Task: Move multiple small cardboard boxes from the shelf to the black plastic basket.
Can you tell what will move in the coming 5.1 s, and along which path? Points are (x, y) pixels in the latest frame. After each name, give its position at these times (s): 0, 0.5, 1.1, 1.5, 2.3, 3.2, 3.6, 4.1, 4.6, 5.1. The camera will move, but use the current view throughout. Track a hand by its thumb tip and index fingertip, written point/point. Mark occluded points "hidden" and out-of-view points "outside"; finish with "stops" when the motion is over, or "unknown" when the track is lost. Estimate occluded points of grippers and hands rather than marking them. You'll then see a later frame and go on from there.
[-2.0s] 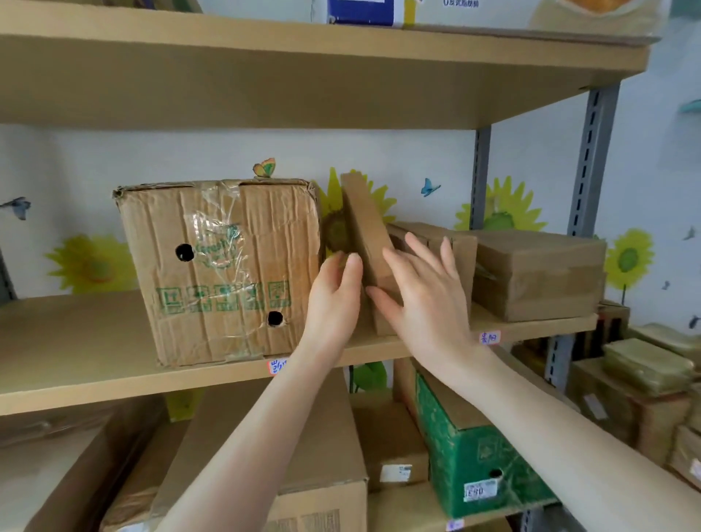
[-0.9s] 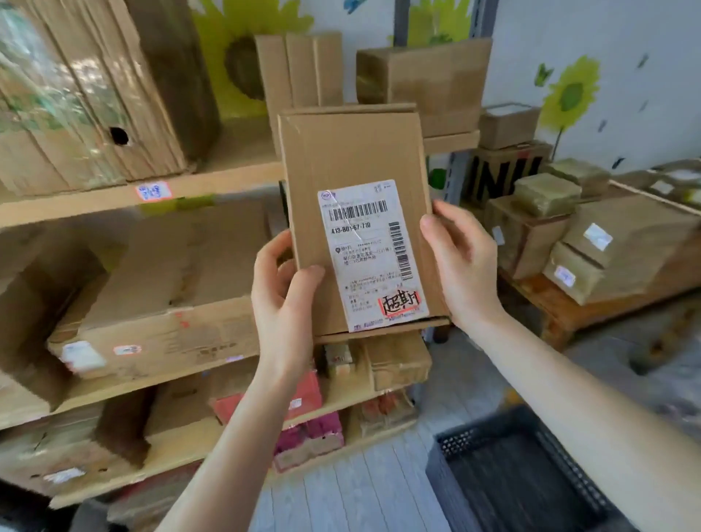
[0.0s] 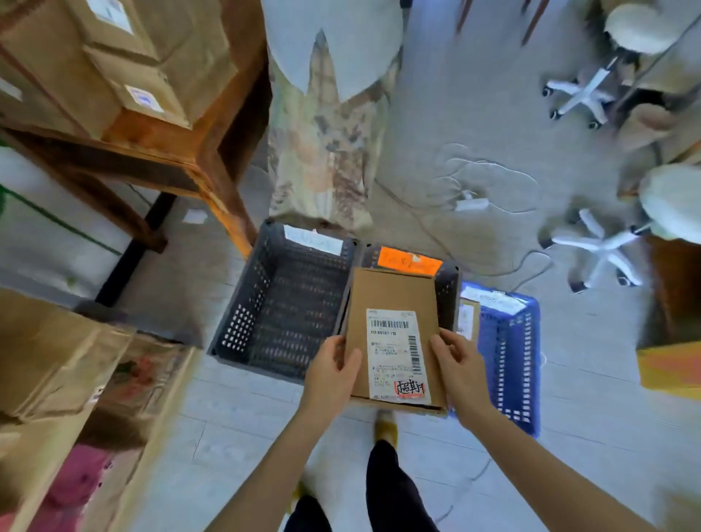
flat brown cardboard mailer box: (394, 340) (393, 352) (365, 351) (359, 349) stops
left hand: (358, 349)/(354, 338) (370, 346)/(368, 350) (350, 355)/(348, 355) (359, 341)/(359, 343) unknown
right hand: (433, 337)/(430, 329) (409, 351)/(408, 351) (370, 355)/(372, 356) (387, 339)/(386, 338) unknown

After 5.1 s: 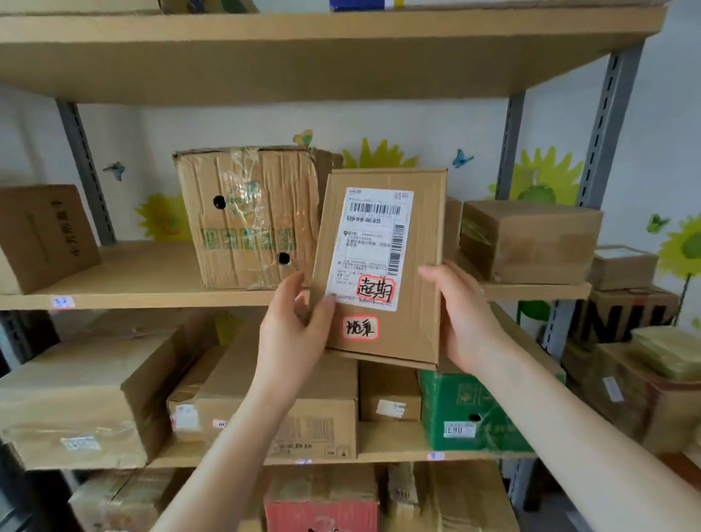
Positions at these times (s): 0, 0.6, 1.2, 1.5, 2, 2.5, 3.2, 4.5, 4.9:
flat brown cardboard mailer box: (383, 267) outside outside outside outside stops
flat brown cardboard mailer box: (427, 254) (427, 254) (427, 254) (427, 254) (427, 254) (427, 254) (427, 254) (344, 238) (486, 420)
left hand: (329, 292)/(307, 264) outside outside outside outside outside (398, 253)/(397, 248) (309, 260)/(314, 255) (425, 435)/(434, 434)
right hand: (416, 266)/(403, 262) outside outside outside outside outside (464, 223)/(464, 214) (393, 252)/(404, 225) (548, 455)/(556, 430)

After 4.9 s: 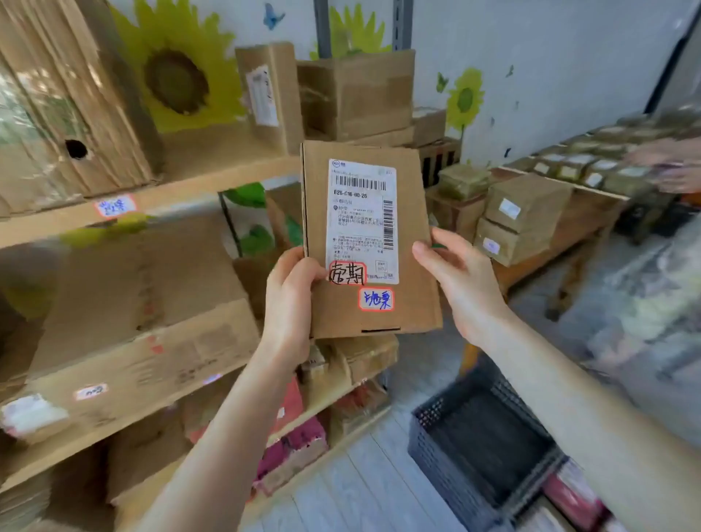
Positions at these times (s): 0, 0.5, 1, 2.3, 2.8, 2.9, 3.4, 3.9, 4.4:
flat brown cardboard mailer box: (367, 238) (664, 443) outside hidden hidden hidden hidden hidden (667, 481)
flat brown cardboard mailer box: (272, 99) (272, 99) (272, 99) (272, 99) (272, 99) (272, 99) (263, 53) (416, 158) (660, 392)
left hand: (323, 270)/(330, 266) (629, 433)/(604, 417) (570, 521)/(564, 515) (450, 305)/(459, 310) (263, 129)/(261, 132) (241, 115)/(239, 115) (253, 116)/(234, 113) (375, 216)/(371, 201) (618, 396)/(610, 387)
right hand: (413, 245)/(413, 230) outside outside (487, 293)/(481, 292) (319, 74)/(317, 69) (274, 23)/(285, 6) (326, 60)/(326, 47) (461, 182)/(468, 155) outside/(690, 421)

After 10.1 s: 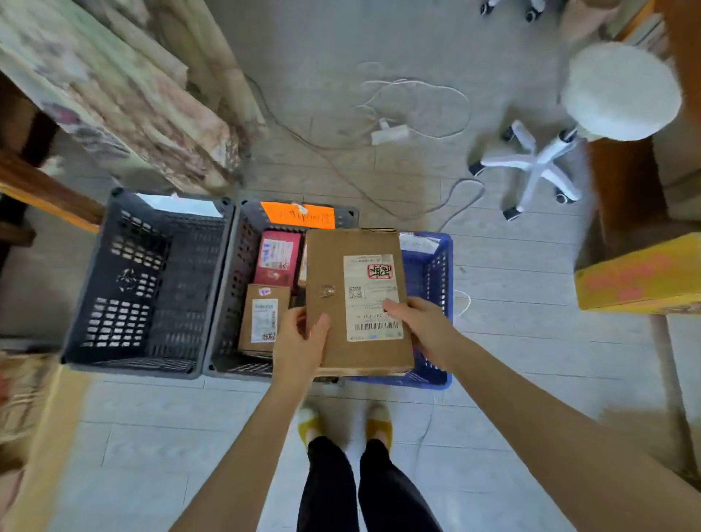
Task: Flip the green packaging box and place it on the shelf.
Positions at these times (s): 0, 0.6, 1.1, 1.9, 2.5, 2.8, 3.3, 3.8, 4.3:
taped brown cardboard carton: (357, 302) (301, 321) (313, 323) (208, 403) hidden hidden hidden hidden hidden
left hand: (327, 313)/(312, 306) (277, 328)/(282, 330) (293, 336)/(294, 336) (58, 416)/(71, 419) unknown
right hand: (383, 305)/(381, 305) (308, 324)/(323, 323) (327, 337)/(332, 332) (59, 376)/(89, 353) unknown

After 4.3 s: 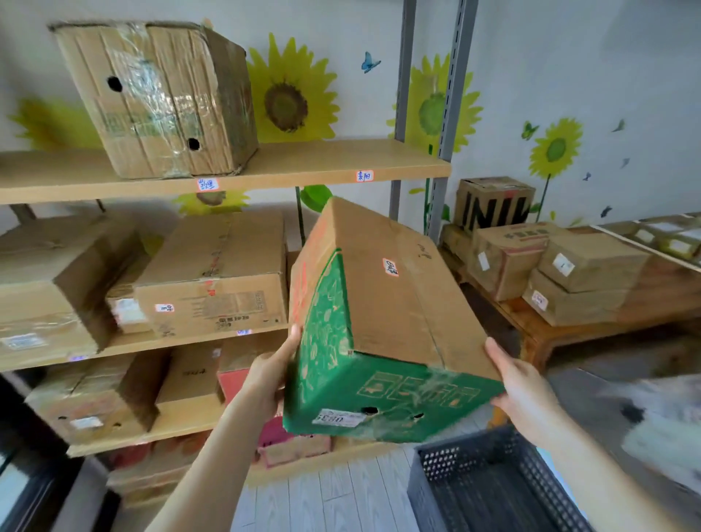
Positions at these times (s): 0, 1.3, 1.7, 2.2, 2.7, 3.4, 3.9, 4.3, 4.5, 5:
green and brown fruit packaging box: (383, 324) (357, 341) (404, 331) (380, 279) (380, 245) (386, 252) stops
left hand: (306, 322)/(315, 352) (361, 349)/(358, 323) (340, 311)/(302, 315) (332, 289)/(334, 297) (334, 233)/(333, 238) (339, 238)/(338, 245) (327, 241)/(326, 250) (306, 235)/(307, 241) (311, 246)/(307, 253) (316, 240)/(310, 244)
right hand: (480, 344)/(474, 352) (443, 350)/(417, 365) (507, 359)/(456, 353) (453, 278)/(444, 286) (426, 227)/(417, 234) (434, 256)/(425, 260) (427, 319)/(428, 324) (320, 307)/(315, 308) (314, 294)/(311, 294) (319, 294)/(313, 297)

